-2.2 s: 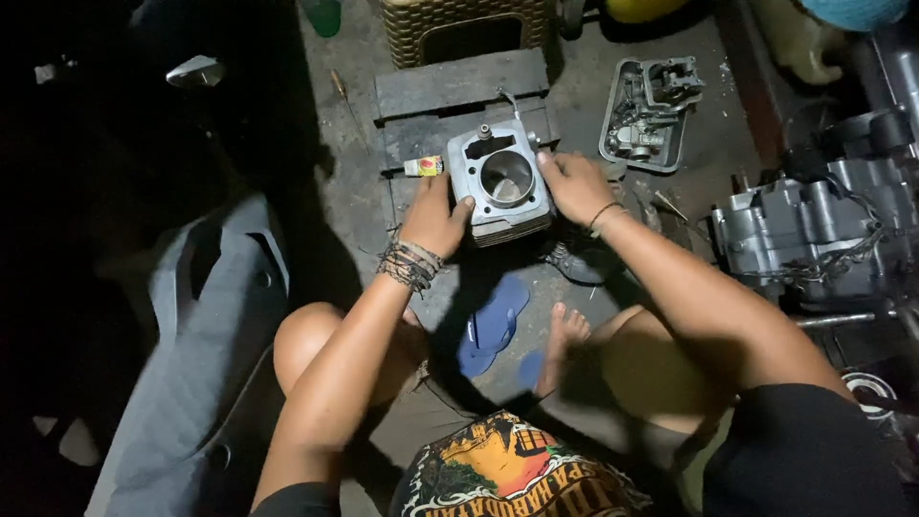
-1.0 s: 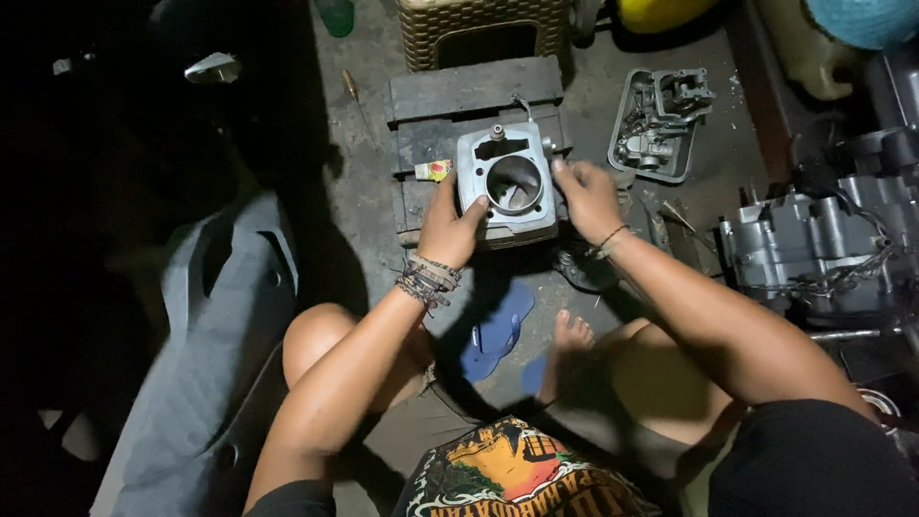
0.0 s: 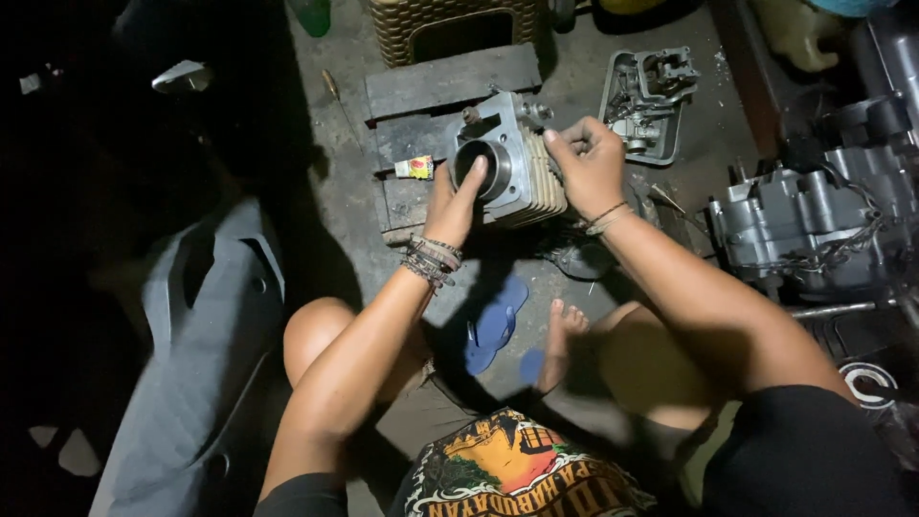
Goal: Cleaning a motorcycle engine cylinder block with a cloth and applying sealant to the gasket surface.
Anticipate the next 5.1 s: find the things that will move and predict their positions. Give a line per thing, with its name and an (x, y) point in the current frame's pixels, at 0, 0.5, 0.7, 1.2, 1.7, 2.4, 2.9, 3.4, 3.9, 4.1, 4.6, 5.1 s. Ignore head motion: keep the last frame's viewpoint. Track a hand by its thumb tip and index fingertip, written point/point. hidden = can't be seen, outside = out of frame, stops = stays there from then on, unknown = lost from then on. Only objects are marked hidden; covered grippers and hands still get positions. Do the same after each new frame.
finned metal engine cylinder block: (507, 161) (534, 138) (547, 132) (515, 179) (500, 136) (421, 104) (436, 116) (462, 129) (494, 154) (501, 154) (498, 159) (478, 163)
dirty grey cloth rag: (579, 148) (577, 164) (576, 171) (574, 190) (555, 156) (566, 162) (533, 186) (546, 221) (558, 220) (559, 220) (557, 220) (545, 216)
left hand: (490, 158)/(464, 156) (486, 139)/(485, 125) (499, 144)/(487, 118) (466, 169)/(477, 152) (439, 171)/(456, 128) (391, 135)/(398, 135) (399, 131)/(418, 137) (414, 155)/(429, 162) (422, 137)/(448, 137) (445, 154)/(451, 141) (452, 167)/(452, 151) (453, 147)/(450, 157)
right hand: (549, 130)/(559, 140) (586, 92)/(582, 118) (607, 86)/(618, 99) (549, 126)/(559, 133) (535, 83)/(550, 94) (536, 95)/(553, 78) (502, 159)/(493, 129) (516, 172)/(506, 150) (527, 164)/(530, 157) (536, 162)/(541, 157) (529, 180)/(534, 169) (505, 178)/(510, 168)

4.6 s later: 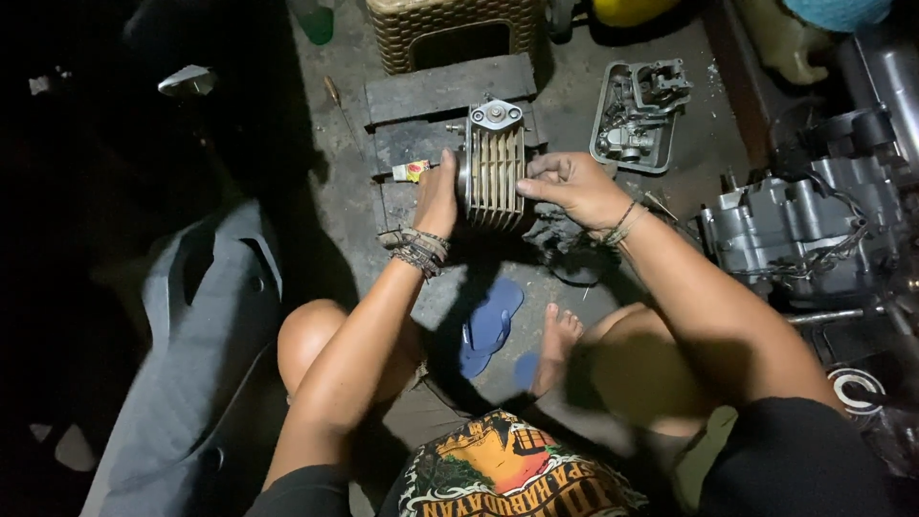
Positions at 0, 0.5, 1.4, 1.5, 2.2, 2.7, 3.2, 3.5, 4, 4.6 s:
finned metal engine cylinder block: (495, 165) (475, 168) (473, 170) (473, 169) (484, 170) stops
dirty grey cloth rag: (553, 225) (541, 220) (539, 228) (538, 226) (560, 192) (562, 198) (571, 221) (578, 203) (571, 195) (568, 177)
left hand: (450, 172)/(451, 157) (451, 152)/(448, 163) (442, 160)/(443, 167) (441, 158)/(443, 169) (487, 189)/(453, 186) (469, 189)/(438, 185) (456, 188)/(439, 143) (459, 198)/(436, 165) (462, 208)/(431, 175) (476, 200)/(435, 157)
right hand: (525, 186)/(531, 175) (502, 184)/(507, 174) (501, 200)/(505, 185) (500, 198)/(505, 185) (521, 161)/(517, 146) (525, 164)/(527, 150) (522, 205)/(545, 161) (548, 182)/(554, 144) (553, 162)/(548, 130) (549, 118)/(548, 120)

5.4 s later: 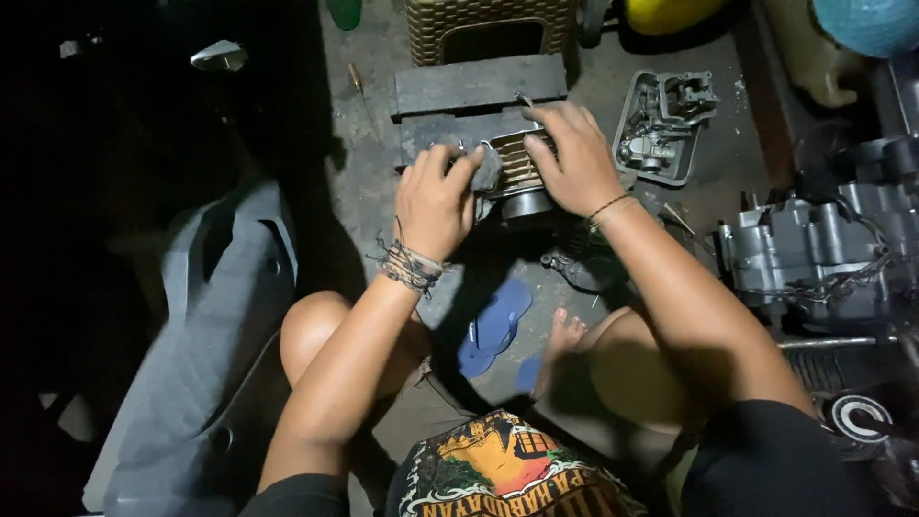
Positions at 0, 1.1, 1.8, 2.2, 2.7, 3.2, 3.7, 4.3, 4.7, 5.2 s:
dirty grey cloth rag: (481, 175) (479, 161) (459, 192) (447, 164) (431, 147) (442, 158) (534, 125) (510, 182) (487, 161) (501, 159)
left hand: (465, 182)/(479, 157) (478, 176)/(479, 161) (450, 207)/(468, 172) (446, 207)/(456, 142) (432, 167)/(439, 139) (442, 154)/(428, 149) (478, 212)/(459, 122) (503, 203)/(476, 137) stops
right hand: (529, 141)/(526, 114) (521, 147)/(531, 133) (521, 147)/(528, 132) (525, 143)/(529, 127) (525, 141)/(530, 126) (516, 156)/(518, 119) (546, 152)/(537, 110) (526, 206)/(517, 189) (499, 191)/(481, 158) (494, 163)/(510, 147)

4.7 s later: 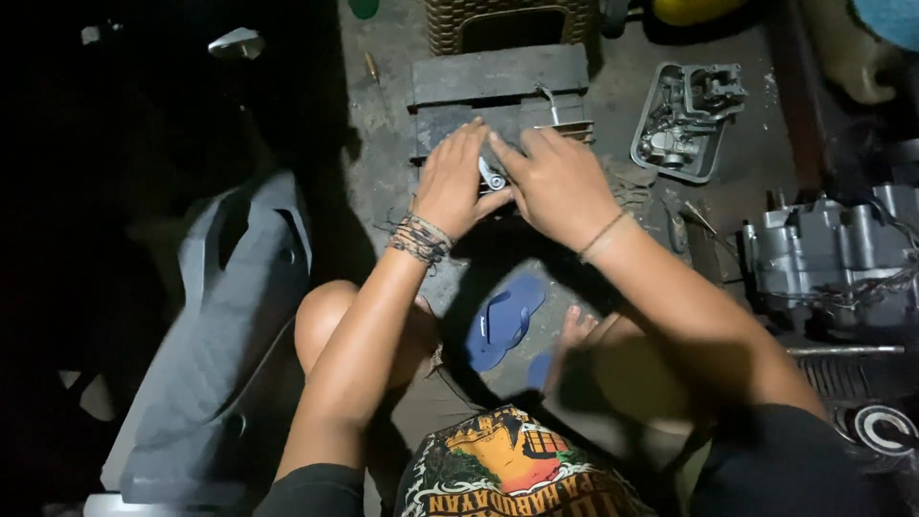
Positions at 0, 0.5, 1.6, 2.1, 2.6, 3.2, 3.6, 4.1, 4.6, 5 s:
dirty grey cloth rag: (503, 155) (517, 153) (520, 161) (508, 156) (502, 154) (512, 150) (505, 148) (533, 156) (512, 184) (508, 153)
right hand: (514, 186)/(497, 152) (510, 157)/(526, 140) (520, 178)/(517, 157) (522, 180)/(515, 165) (517, 169)/(500, 157) (521, 172)/(515, 158) (513, 168)/(506, 143) (533, 165)/(533, 145) (519, 208)/(517, 195) (512, 154)/(507, 133)

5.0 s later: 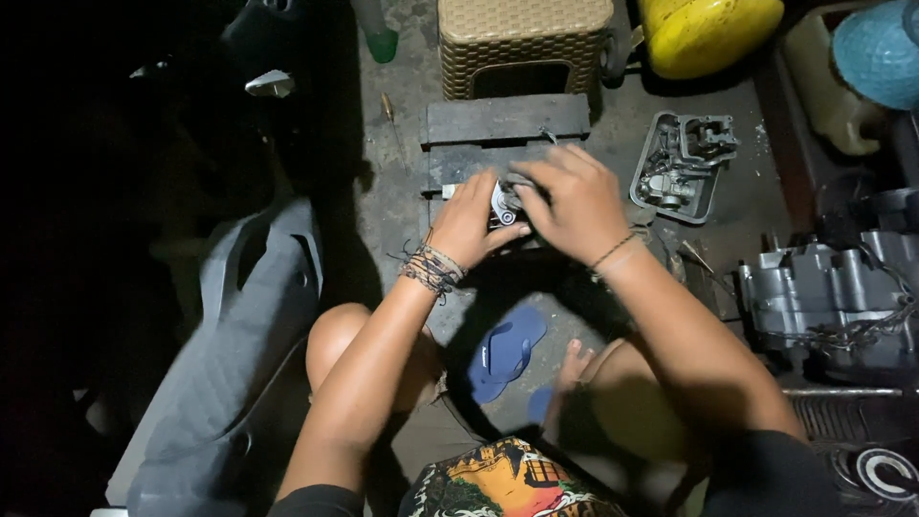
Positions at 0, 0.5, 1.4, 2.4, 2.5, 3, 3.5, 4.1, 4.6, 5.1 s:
dirty grey cloth rag: (518, 190) (519, 224) (540, 169) (538, 191) (542, 182) (530, 211) (524, 197) (517, 211) (511, 218) (502, 217)
left hand: (526, 229)/(502, 171) (517, 235)/(508, 165) (524, 235)/(511, 165) (523, 238)/(510, 167) (522, 238)/(509, 169) (521, 236)/(508, 167) (522, 236)/(507, 171) (514, 236)/(507, 168) (502, 240)/(504, 170) (505, 239)/(503, 169)
right hand: (522, 191)/(518, 172) (515, 248)/(521, 239) (546, 177)/(550, 169) (549, 192)/(554, 195) (554, 184)/(557, 183) (539, 224)/(536, 217) (526, 213)/(521, 194) (522, 229)/(521, 216) (529, 237)/(514, 224) (513, 238)/(507, 221)

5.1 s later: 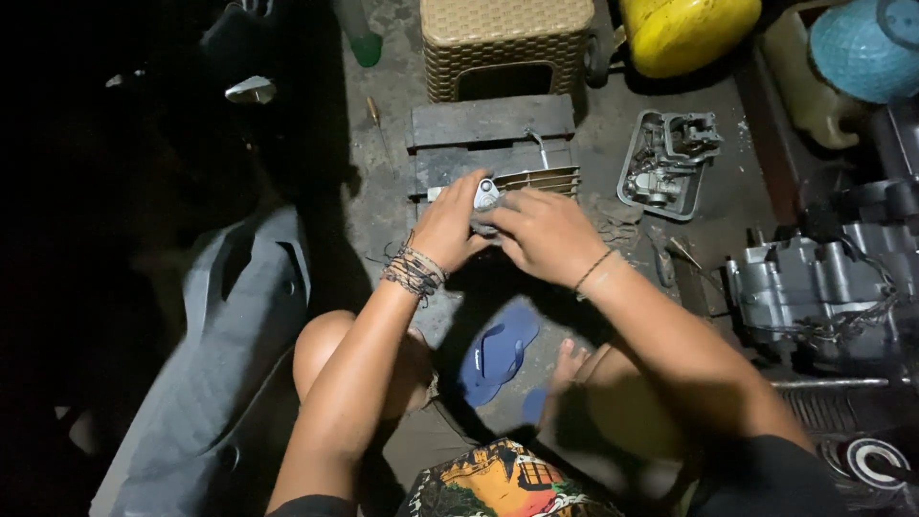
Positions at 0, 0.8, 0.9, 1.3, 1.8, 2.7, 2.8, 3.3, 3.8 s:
dirty grey cloth rag: (488, 220) (502, 192) (511, 194) (501, 191) (516, 193) (494, 194) (493, 193) (494, 177) (510, 191)
left hand: (493, 242)/(488, 172) (512, 239)/(490, 174) (510, 238)/(490, 173) (510, 239)/(489, 172) (511, 239)/(491, 173) (505, 237)/(489, 173) (505, 238)/(491, 172) (506, 234)/(483, 184) (513, 239)/(491, 173)
right hand: (500, 240)/(494, 224) (518, 196)/(511, 188) (525, 192)/(523, 184) (512, 212)/(502, 198) (526, 193)/(512, 181) (493, 213)/(494, 196) (490, 207)/(498, 196) (501, 204)/(485, 187) (515, 191)/(508, 178)

